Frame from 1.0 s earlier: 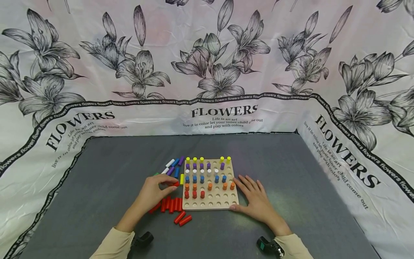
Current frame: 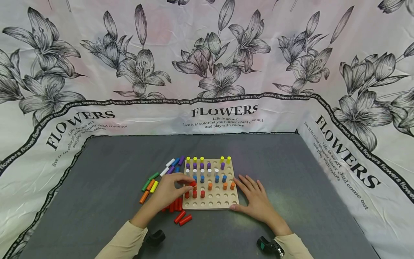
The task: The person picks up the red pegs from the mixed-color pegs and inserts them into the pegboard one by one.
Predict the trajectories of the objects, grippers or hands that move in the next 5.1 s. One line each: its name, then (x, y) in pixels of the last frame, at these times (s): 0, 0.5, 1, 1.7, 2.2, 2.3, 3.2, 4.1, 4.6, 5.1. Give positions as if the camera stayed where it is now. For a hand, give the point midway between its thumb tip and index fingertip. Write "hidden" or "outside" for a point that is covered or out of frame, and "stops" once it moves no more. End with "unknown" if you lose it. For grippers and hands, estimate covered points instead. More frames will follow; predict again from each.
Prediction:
red peg: (193, 184) (202, 185) (209, 187) (210, 189) (212, 192) stops
left hand: (198, 185) (207, 184) (212, 187) (215, 189) (216, 192) (216, 192) (217, 193) (215, 194) (213, 187) (184, 175)

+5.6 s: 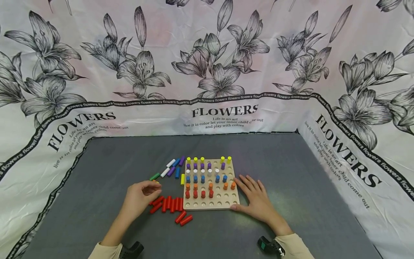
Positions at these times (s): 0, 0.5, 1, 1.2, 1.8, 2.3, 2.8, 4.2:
red peg: (154, 197) (155, 195) (156, 196) (156, 196) (157, 191) (162, 187) (171, 183) (208, 185)
left hand: (165, 189) (160, 195) (161, 196) (161, 196) (162, 191) (169, 186) (177, 183) (213, 186)

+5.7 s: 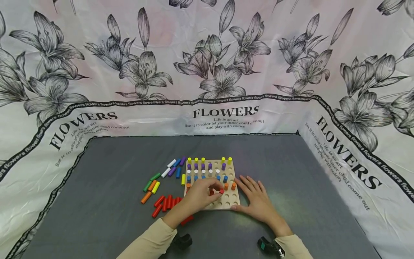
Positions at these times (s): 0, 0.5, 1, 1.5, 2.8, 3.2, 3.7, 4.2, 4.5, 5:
left hand: (226, 191) (225, 192) (225, 193) (225, 193) (223, 191) (209, 183) (178, 178) (165, 188) (164, 195) (165, 198)

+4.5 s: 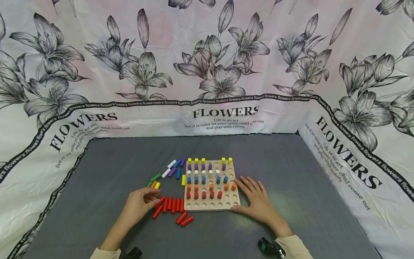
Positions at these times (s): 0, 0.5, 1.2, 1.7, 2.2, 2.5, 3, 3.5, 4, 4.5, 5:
red peg: (160, 202) (161, 200) (161, 198) (162, 195) (163, 192) (166, 189) (171, 186) (180, 183) (193, 181) (207, 182) (216, 185)
left hand: (164, 195) (165, 198) (166, 198) (166, 196) (169, 191) (172, 190) (177, 186) (186, 184) (198, 182) (211, 182) (221, 186)

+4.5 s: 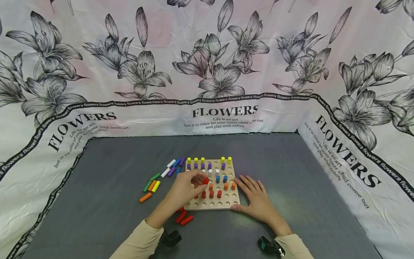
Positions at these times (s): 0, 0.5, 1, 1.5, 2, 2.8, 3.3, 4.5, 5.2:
red peg: (206, 181) (216, 185) (222, 187) (226, 189) (226, 191) stops
left hand: (211, 182) (221, 186) (226, 188) (230, 190) (231, 190) (232, 192) (233, 192) (232, 192) (229, 187)

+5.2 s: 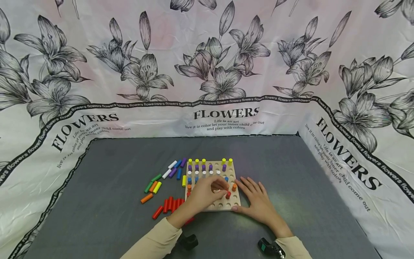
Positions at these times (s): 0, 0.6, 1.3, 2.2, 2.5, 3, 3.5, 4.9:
red peg: (158, 212) (158, 212) (158, 212) (160, 210) (159, 208) (159, 205) (162, 197) (184, 183)
left hand: (230, 188) (203, 184) (170, 198) (165, 209) (165, 208) (164, 205) (167, 198) (190, 184)

